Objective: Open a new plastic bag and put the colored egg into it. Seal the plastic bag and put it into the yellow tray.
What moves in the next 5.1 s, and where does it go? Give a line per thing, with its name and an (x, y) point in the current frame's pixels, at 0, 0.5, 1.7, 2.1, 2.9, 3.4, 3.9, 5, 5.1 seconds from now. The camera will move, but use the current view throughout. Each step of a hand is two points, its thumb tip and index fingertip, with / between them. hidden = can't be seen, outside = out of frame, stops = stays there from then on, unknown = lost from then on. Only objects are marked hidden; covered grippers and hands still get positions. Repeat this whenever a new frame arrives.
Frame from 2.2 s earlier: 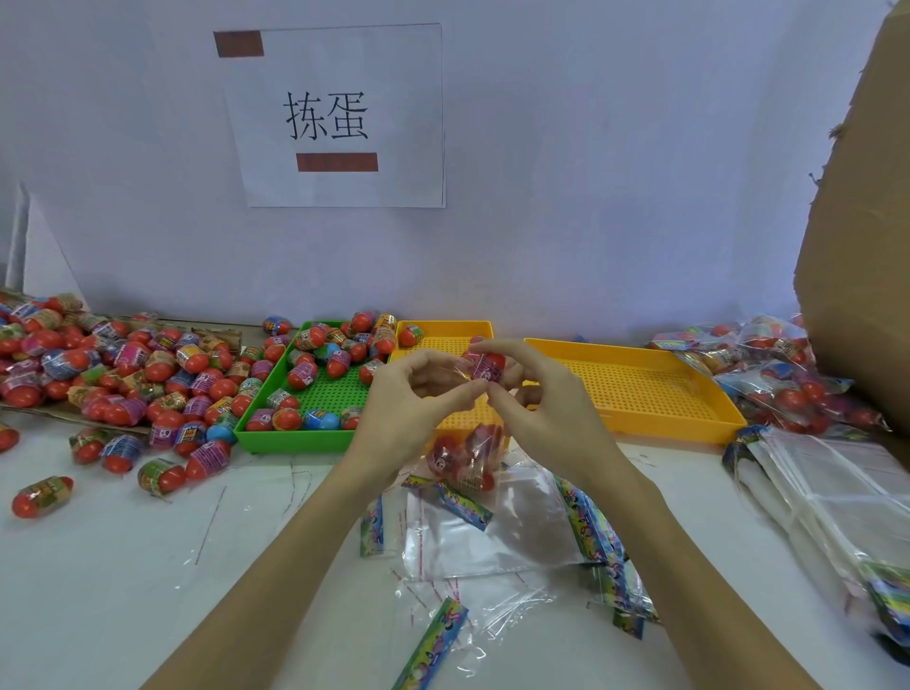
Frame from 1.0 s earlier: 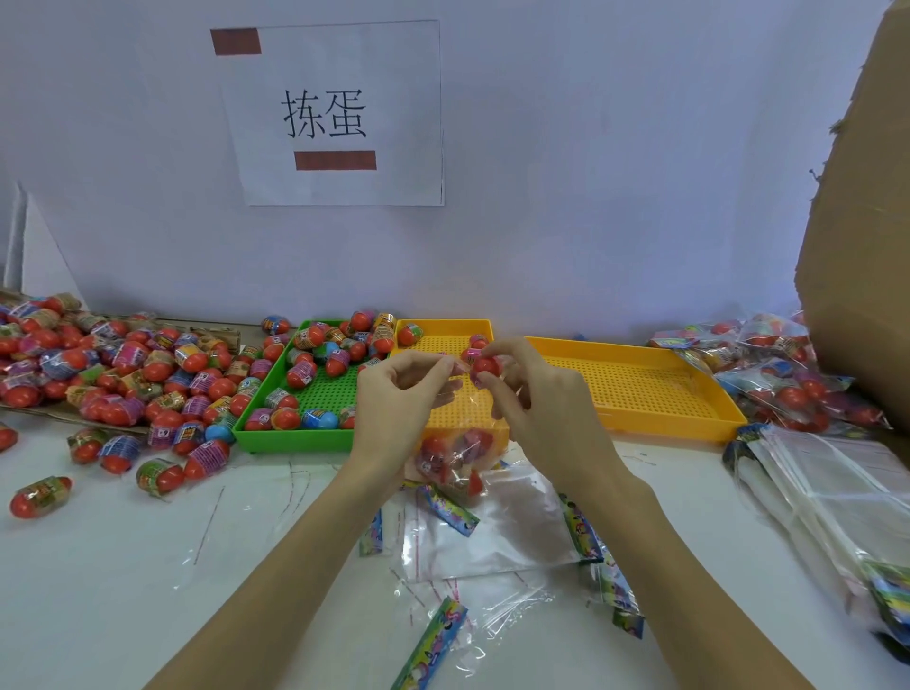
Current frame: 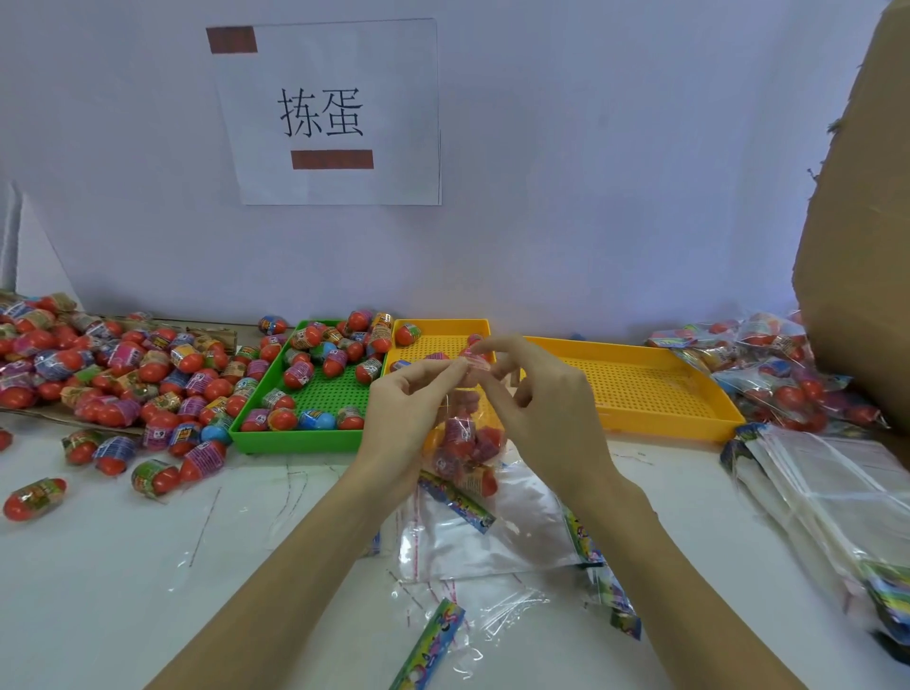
clear plastic bag with colorful header: (462, 445) (463, 455) (442, 439) (445, 440) (499, 439) (504, 429) (495, 417) (485, 423) (486, 423)
red toy egg with purple wrapper: (461, 404) (472, 406) (431, 393) (436, 395) (480, 420) (484, 410) (474, 397) (464, 396) (464, 396)
left hand: (461, 365)/(471, 368) (474, 387)/(487, 376) (426, 373)/(438, 365) (435, 375)/(444, 367) (463, 385)/(462, 367) (467, 384)/(467, 379) (457, 371)/(453, 373) (438, 361)/(444, 352) (437, 362)/(444, 352)
right hand: (481, 368)/(478, 354) (489, 368)/(487, 361) (520, 385)/(515, 395) (543, 364)/(529, 356) (507, 381)/(503, 371) (517, 368)/(522, 363) (530, 361)/(518, 356) (530, 371)/(513, 358) (530, 371)/(514, 358)

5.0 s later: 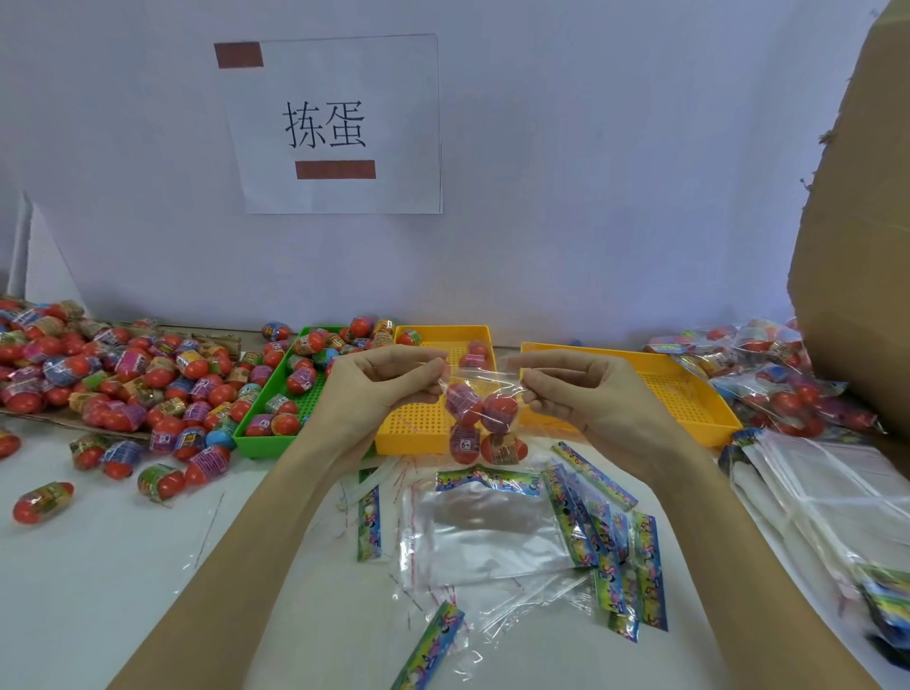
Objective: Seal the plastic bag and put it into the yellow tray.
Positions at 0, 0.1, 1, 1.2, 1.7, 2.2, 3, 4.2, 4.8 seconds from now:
clear plastic bag with colorful header: (485, 428) (485, 428) (489, 421) (487, 419) (483, 404) (495, 400) (463, 399) (486, 421) (462, 404)
red toy egg with purple wrapper: (464, 401) (464, 401) (466, 397) (465, 394) (462, 383) (474, 375) (452, 371) (454, 404) hidden
left hand: (438, 367)/(444, 359) (437, 368)/(444, 358) (439, 374)/(444, 360) (436, 377)/(446, 363) (432, 365)/(442, 365) (453, 372)/(454, 343) (435, 362)/(438, 349) (450, 343)/(477, 358) (441, 360)/(444, 361)
right hand: (528, 377)/(512, 364) (529, 377)/(513, 364) (535, 373)/(524, 369) (538, 376)/(523, 376) (533, 360)/(514, 361) (525, 358)/(525, 350) (505, 362)/(512, 345) (504, 379)/(479, 387) (511, 371)/(505, 379)

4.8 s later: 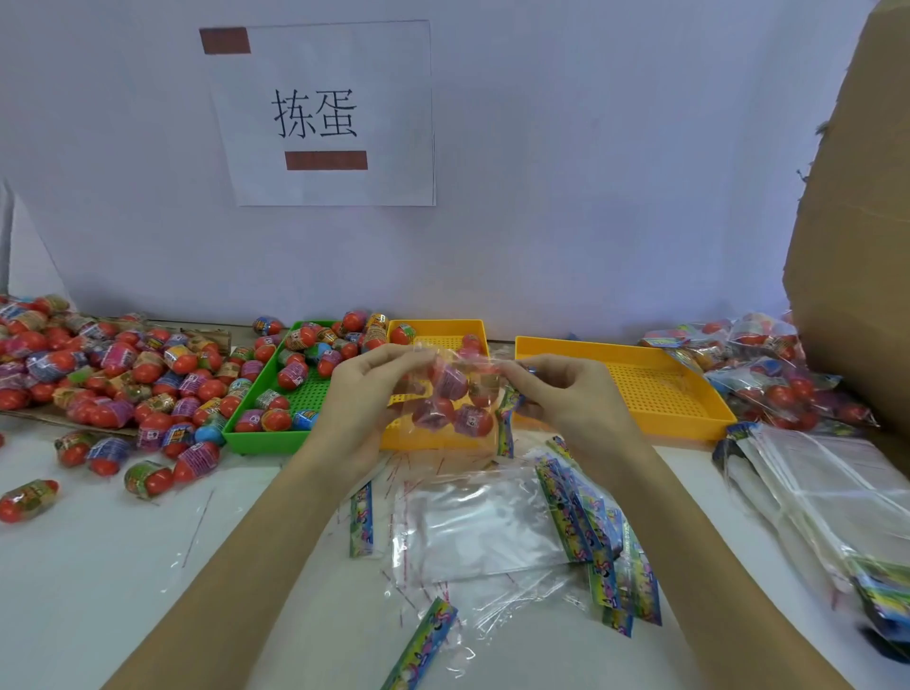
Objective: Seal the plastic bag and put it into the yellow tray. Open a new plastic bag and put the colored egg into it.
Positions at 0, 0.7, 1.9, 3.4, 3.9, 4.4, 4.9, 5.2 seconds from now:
clear plastic bag with colorful header: (455, 398) (477, 342) (468, 355) (429, 360) (611, 313) (660, 353) stops
clear plastic bag with colorful header: (486, 526) (486, 526) (486, 526) (486, 526) (486, 526) (486, 526) (483, 517) (492, 459)
left hand: (433, 354)/(436, 355) (449, 361)/(432, 319) (427, 344)/(436, 374) (445, 347)/(445, 343) (445, 339)/(482, 379) (485, 371)/(492, 415) (442, 348)/(453, 398) (442, 348)/(450, 377)
right hand: (504, 365)/(498, 373) (516, 364)/(510, 364) (519, 338)/(490, 351) (470, 392)/(453, 333) (628, 314)/(604, 338) (509, 364)/(500, 374) (478, 513)/(482, 462) (496, 457)/(521, 443)

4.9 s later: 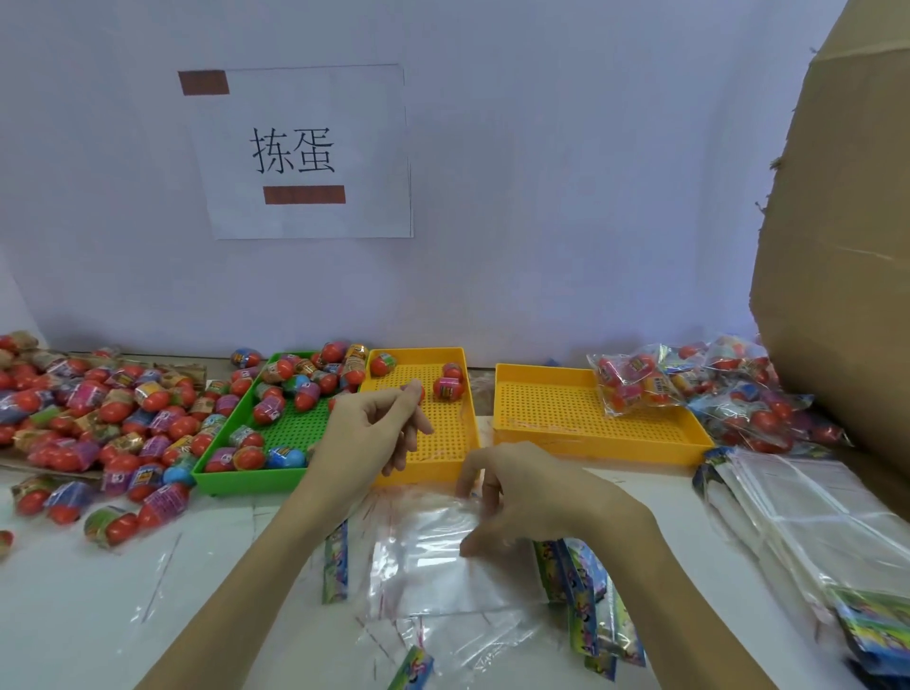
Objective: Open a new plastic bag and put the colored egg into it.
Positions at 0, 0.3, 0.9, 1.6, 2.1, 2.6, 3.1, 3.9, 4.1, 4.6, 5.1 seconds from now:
clear plastic bag with colorful header: (462, 555) (471, 494) (510, 427) (517, 408) (421, 437) (420, 458) (459, 460) (433, 484) (429, 487) (422, 504) (435, 484)
left hand: (417, 381)/(430, 432) (417, 382)/(427, 410) (449, 399)/(443, 393) (471, 478)/(467, 423) (389, 373)/(387, 372) (445, 407)/(415, 416) (484, 432)/(484, 413) (447, 417)/(443, 405) (455, 418)/(444, 406) (462, 465)/(476, 409) (482, 481)/(488, 424)
right hand: (457, 551)/(461, 496) (475, 491)/(500, 475) (519, 386)/(504, 406) (532, 374)/(528, 379) (479, 409)/(482, 450) (491, 362)/(484, 368) (482, 384)/(469, 395) (438, 417)/(445, 399) (449, 416)/(452, 408) (448, 413)/(455, 417) (462, 402)/(464, 411)

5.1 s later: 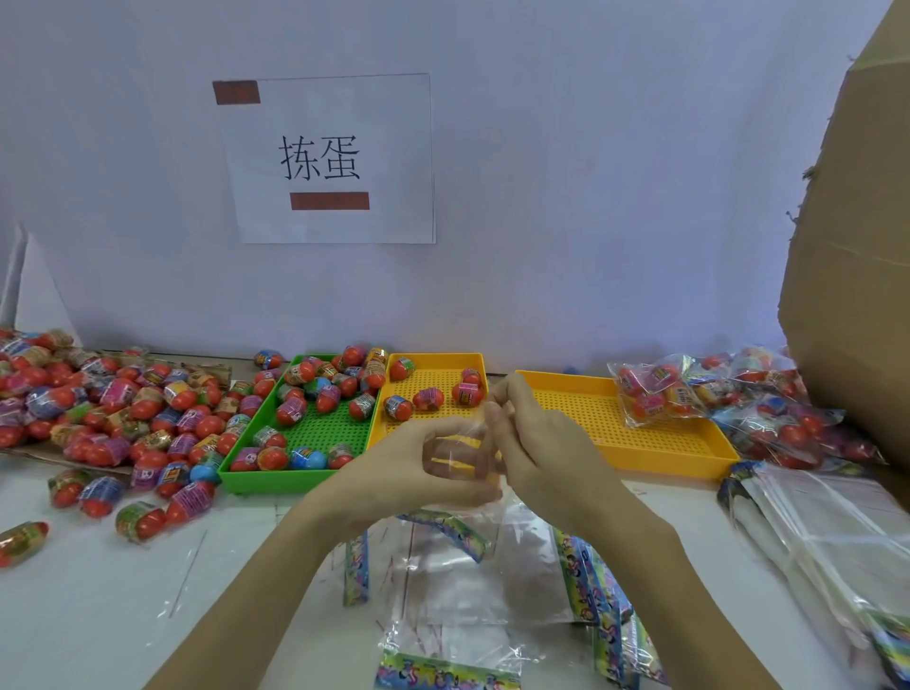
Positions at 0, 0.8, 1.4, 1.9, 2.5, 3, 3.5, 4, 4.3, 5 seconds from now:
clear plastic bag with colorful header: (458, 491) (415, 445) (384, 418) (401, 432) (444, 454) (447, 452) (444, 468) (426, 443) (444, 428) (363, 402)
red toy egg with magenta wrapper: (466, 394) (466, 394) (460, 393) (507, 385) (473, 392) (483, 386) (428, 434) (408, 452) (425, 436) (333, 397)
left hand: (505, 489)/(511, 431) (445, 419)/(442, 408) (405, 397)/(389, 378) (423, 412)/(414, 393) (473, 439)/(465, 405) (473, 435)/(464, 395) (459, 446)/(466, 401) (441, 398)/(425, 384) (422, 371)/(425, 369) (374, 377)/(353, 362)
right hand: (486, 409)/(487, 418) (526, 382)/(517, 369) (465, 396)/(458, 383) (508, 375)/(506, 365) (472, 405)/(475, 370) (478, 403)/(493, 371) (442, 433)/(430, 427) (455, 407)/(467, 385) (488, 418)/(470, 413) (430, 438)/(404, 422)

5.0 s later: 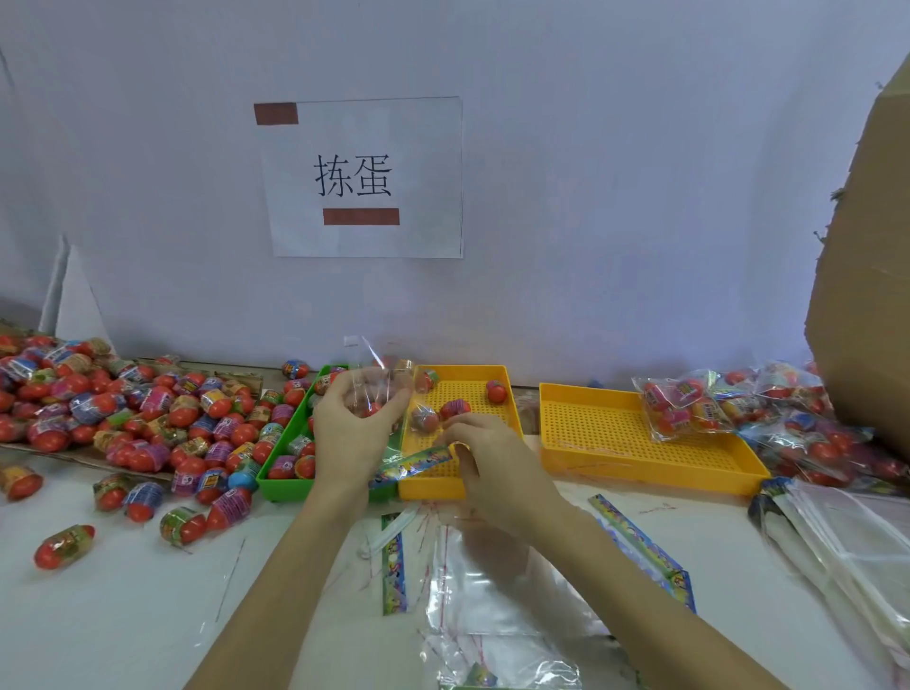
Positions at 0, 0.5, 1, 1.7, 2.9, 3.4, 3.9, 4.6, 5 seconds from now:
clear plastic bag with colorful header: (398, 413) (401, 421) (466, 448) (495, 491) (413, 433) (439, 440) (408, 438) (428, 440) (449, 464)
red toy egg with magenta wrapper: (370, 407) (378, 413) (443, 459) (482, 460) (404, 456) (428, 459) (407, 459) (420, 464) (439, 480)
red toy egg with blue wrapper: (424, 420) (453, 426) (559, 412) (527, 427) (424, 433) (451, 440) (427, 435) (441, 446) (467, 468)
red toy egg with pink wrapper: (455, 411) (455, 411) (455, 411) (455, 411) (455, 411) (485, 441) (457, 437) (484, 409) (480, 373)
left hand: (409, 388)/(389, 373) (414, 393)/(399, 379) (482, 426)/(465, 399) (535, 456)/(518, 411) (420, 381)/(408, 385) (441, 394)/(435, 391) (418, 386)/(403, 386) (443, 402)/(420, 388) (478, 419)/(457, 393)
right hand: (462, 449)/(435, 432) (442, 433)/(435, 409) (545, 423)/(555, 395) (529, 446)/(525, 403) (477, 461)/(469, 456) (478, 457)/(475, 454) (491, 455)/(474, 448) (476, 413)/(477, 396) (483, 388)/(500, 354)

